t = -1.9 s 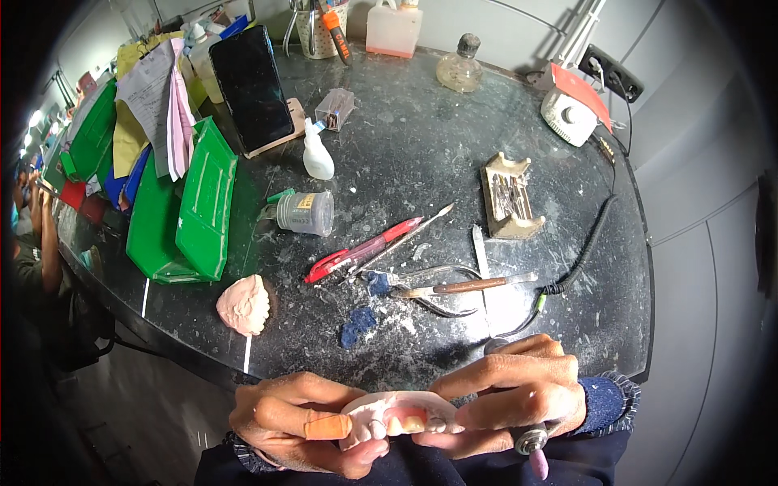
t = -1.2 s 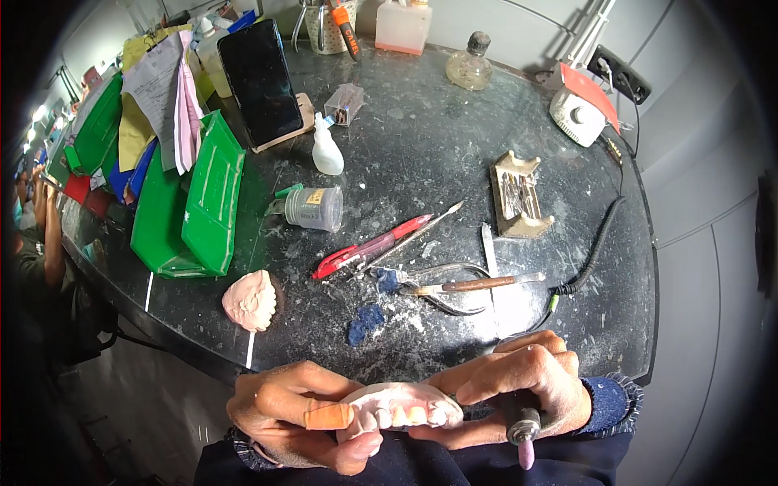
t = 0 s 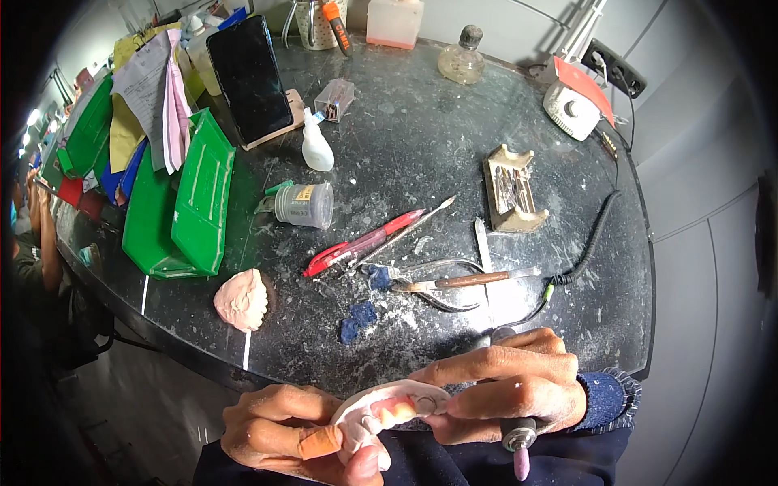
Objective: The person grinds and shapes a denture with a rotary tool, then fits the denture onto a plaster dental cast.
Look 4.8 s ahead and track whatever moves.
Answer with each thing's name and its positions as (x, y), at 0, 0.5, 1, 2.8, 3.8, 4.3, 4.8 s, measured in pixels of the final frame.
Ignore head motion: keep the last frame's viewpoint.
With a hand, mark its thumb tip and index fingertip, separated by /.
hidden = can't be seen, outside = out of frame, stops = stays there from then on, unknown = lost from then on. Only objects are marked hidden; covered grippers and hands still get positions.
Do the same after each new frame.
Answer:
horseshoe-shaped plaster dental cast with denture: (388, 408) (388, 404) (382, 398) (404, 355) (325, 377) (390, 421) (411, 389)
black corded rotary tool with pink bit: (517, 423) (517, 416) (510, 412) (530, 398) (533, 173) (524, 190) (524, 190)
left hand: (327, 437)/(335, 421) (338, 424)/(366, 417) (371, 433)/(342, 404) (375, 400)/(380, 313) (338, 450)/(290, 355) (379, 465)/(384, 400) (275, 335)/(251, 279)
right hand: (437, 414)/(445, 395) (439, 415)/(430, 377) (432, 419)/(436, 383) (443, 382)/(471, 357) (519, 156)/(523, 134) (462, 398)/(388, 361) (480, 370)/(416, 331)

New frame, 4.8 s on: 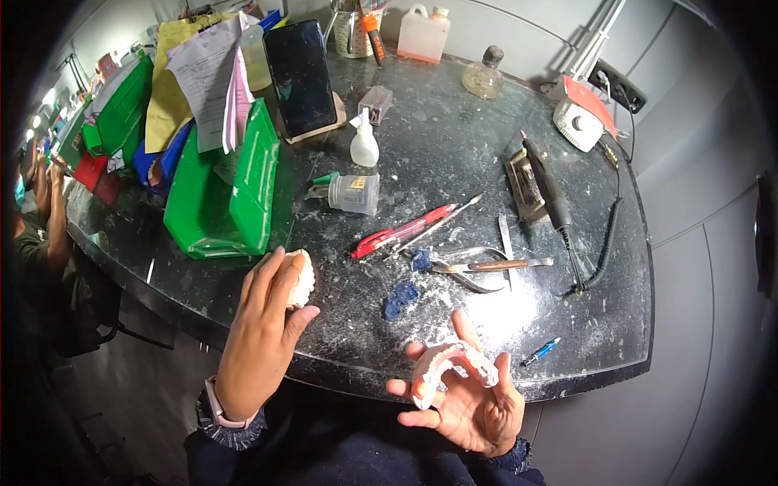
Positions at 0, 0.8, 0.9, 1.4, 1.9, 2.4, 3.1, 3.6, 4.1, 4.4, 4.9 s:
horseshoe-shaped plaster dental cast with denture: (451, 362) (423, 407) (417, 410) (439, 417) (440, 435) (439, 447) (437, 456) (446, 449) (451, 430) (436, 448) (425, 457)
solid pink plaster dental cast: (297, 278) (415, 365) (413, 364) (427, 376) (435, 399) (427, 420) (424, 427) (423, 426) (432, 403) (431, 426) (423, 437)
left hand: (323, 313)/(304, 257) (386, 365)/(425, 330) (388, 369)/(428, 331) (404, 385)/(441, 336) (402, 410)/(447, 358) (407, 436)/(456, 379) (406, 467)/(460, 389) (405, 467)/(458, 381) (397, 431)/(439, 347) (414, 476)/(445, 395) (428, 449)/(441, 407)
right hand: (514, 341)/(455, 309) (382, 426)/(425, 415) (385, 423)/(422, 419) (410, 411)/(423, 432) (422, 431)/(422, 450) (414, 468)/(461, 445) (423, 470)/(467, 449) (425, 451)/(421, 462) (424, 443)/(434, 453) (425, 451)/(427, 463) (398, 475)/(460, 442)

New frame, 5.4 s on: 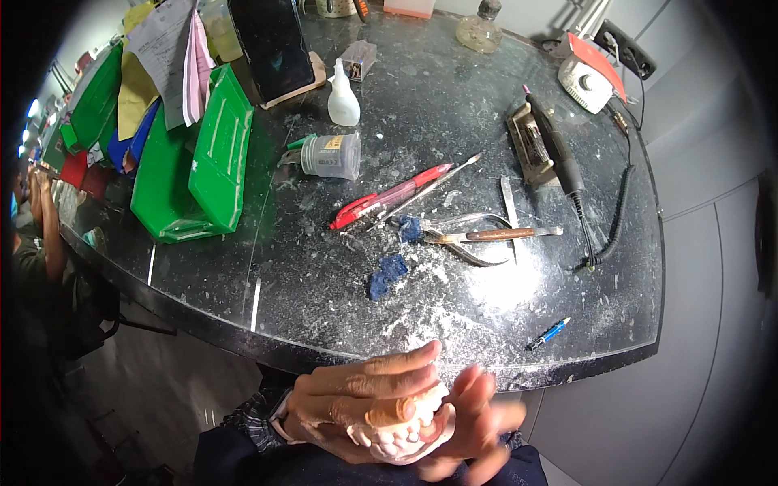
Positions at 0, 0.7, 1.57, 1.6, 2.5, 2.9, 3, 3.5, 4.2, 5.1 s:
horseshoe-shaped plaster dental cast with denture: (413, 446) (425, 433) (423, 425) (421, 424) (412, 427) (405, 420) (405, 419) (398, 423) (396, 422) (404, 423)
solid pink plaster dental cast: (399, 420) (416, 399) (419, 388) (417, 387) (402, 392) (395, 388) (396, 388) (387, 390) (385, 386) (395, 393)
left hand: (421, 431)/(424, 402) (422, 432)/(427, 351) (414, 426)/(412, 349) (412, 429)/(408, 351) (431, 430)/(407, 359) (427, 411)/(408, 344) (429, 412)/(408, 346) (421, 407)/(397, 340) (413, 425)/(399, 341) (415, 417)/(397, 348)
right hand: (408, 473)/(454, 437) (410, 456)/(420, 368) (418, 457)/(437, 361) (413, 455)/(434, 362) (411, 416)/(445, 397) (409, 410)/(444, 382) (409, 411)/(443, 381) (405, 413)/(436, 376) (411, 420)/(438, 385) (411, 409)/(435, 377)

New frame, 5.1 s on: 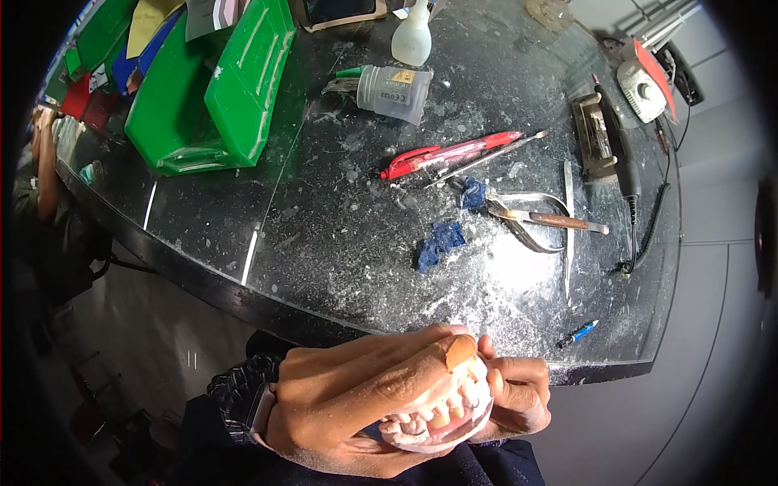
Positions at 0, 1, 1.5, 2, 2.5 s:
horseshoe-shaped plaster dental cast with denture: (442, 426) (419, 446) (421, 446) (473, 413) (478, 420)
solid pink plaster dental cast: (435, 390) (417, 407) (421, 407) (417, 341) (283, 208)
left hand: (458, 422)/(462, 344) (455, 443)/(452, 355) (448, 450)/(473, 360) (380, 341)/(408, 245) (272, 218)/(262, 170)
right hand: (442, 405)/(477, 372) (458, 412)/(478, 421) (454, 416)/(479, 425) (442, 380)/(510, 376) (458, 408)/(510, 392)

